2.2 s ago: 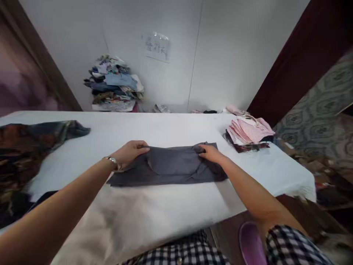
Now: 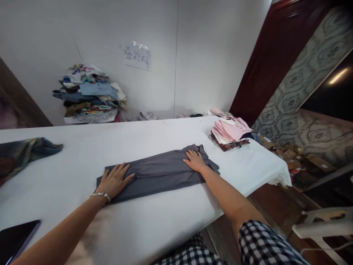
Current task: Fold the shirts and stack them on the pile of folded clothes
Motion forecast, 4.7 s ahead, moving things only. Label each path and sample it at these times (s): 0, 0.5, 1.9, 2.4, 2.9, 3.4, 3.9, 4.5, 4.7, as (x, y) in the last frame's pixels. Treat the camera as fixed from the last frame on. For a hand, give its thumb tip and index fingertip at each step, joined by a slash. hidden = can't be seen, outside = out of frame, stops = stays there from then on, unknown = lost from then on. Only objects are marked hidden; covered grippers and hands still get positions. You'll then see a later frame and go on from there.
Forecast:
left hand: (132, 175)/(129, 165) (133, 174)/(130, 165) (111, 164)/(108, 164) (114, 164)/(112, 165) (116, 162)/(114, 163) (122, 162)/(123, 164) (125, 157)/(123, 160) (120, 160)/(117, 163) (120, 161)/(115, 161)
right hand: (183, 160)/(185, 153) (185, 161)/(186, 153) (168, 176)/(168, 167) (170, 175)/(169, 170) (169, 178)/(167, 176) (171, 175)/(169, 178) (170, 177)/(169, 181) (183, 157)/(179, 156) (174, 151)/(174, 152)

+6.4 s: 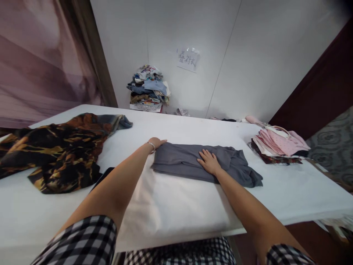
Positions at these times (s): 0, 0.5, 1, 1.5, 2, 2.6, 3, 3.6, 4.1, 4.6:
gray shirt: (199, 163) (198, 161) (204, 162) (211, 163) (203, 162) (179, 162) (200, 167) stops
right hand: (198, 159)/(199, 153) (200, 162)/(200, 154) (224, 158)/(218, 154) (232, 156)/(226, 154) (233, 157)/(226, 156) (205, 169)/(202, 163) (223, 156)/(218, 152) (217, 161)/(214, 146) (217, 159)/(223, 153) (216, 157)/(216, 159)

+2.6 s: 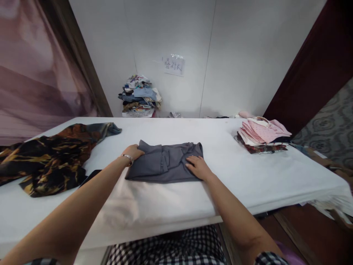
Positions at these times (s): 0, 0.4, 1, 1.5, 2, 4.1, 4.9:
gray shirt: (165, 162) (185, 164) (185, 162) (190, 162) (188, 162) (267, 126) (267, 126)
left hand: (144, 153)/(141, 151) (189, 138)/(186, 139) (174, 153)/(171, 153) (178, 158)/(172, 153) (175, 156)/(170, 151) (173, 158)/(175, 157) (140, 145)/(141, 140)
right hand: (187, 164)/(185, 159) (203, 150)/(201, 148) (198, 155)/(194, 142) (200, 154)/(207, 148) (197, 152)/(198, 155) (263, 135)/(271, 132) (178, 168)/(176, 164)

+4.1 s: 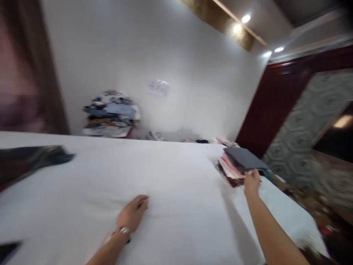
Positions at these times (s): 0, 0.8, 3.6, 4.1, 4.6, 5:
black and gold floral shirt: outside outside (151, 188) (142, 191) (142, 186) (136, 200)
left hand: (145, 202)/(149, 200) (96, 187)/(99, 179) (133, 171)/(131, 174) (162, 215)/(160, 215) (133, 160)/(138, 160) (150, 190)/(153, 182)
right hand: (246, 170)/(251, 167) (151, 219)/(149, 211) unknown

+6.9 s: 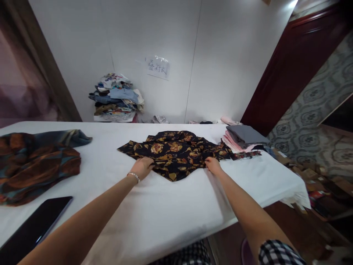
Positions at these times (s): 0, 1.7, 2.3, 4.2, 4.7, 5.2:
black and gold floral shirt: (176, 153) (176, 148) (176, 146) (164, 167) (161, 169) (165, 164)
left hand: (154, 165)/(156, 164) (161, 131)/(157, 129) (157, 145)/(157, 148) unknown
right hand: (205, 161)/(204, 161) (218, 151)/(218, 144) (195, 174)/(191, 170) (192, 131)/(191, 127) (219, 152)/(222, 149) (231, 167)/(229, 166)

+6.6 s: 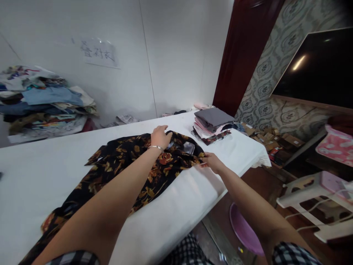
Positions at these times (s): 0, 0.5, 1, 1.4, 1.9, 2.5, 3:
black and gold floral shirt: (135, 166) (131, 170) (133, 166) (138, 159) (146, 171) (130, 181) (134, 188)
left hand: (173, 134)/(171, 130) (188, 166)/(183, 162) (175, 146)/(170, 143) (179, 128)/(180, 129) (153, 159)/(154, 159) (87, 248)/(99, 232) (87, 260)/(96, 245)
right hand: (199, 162)/(198, 159) (200, 155)/(202, 151) (208, 152)/(207, 151) (206, 146)/(204, 145) (196, 161)/(192, 160) (170, 167)/(169, 165) (196, 186)/(193, 174)

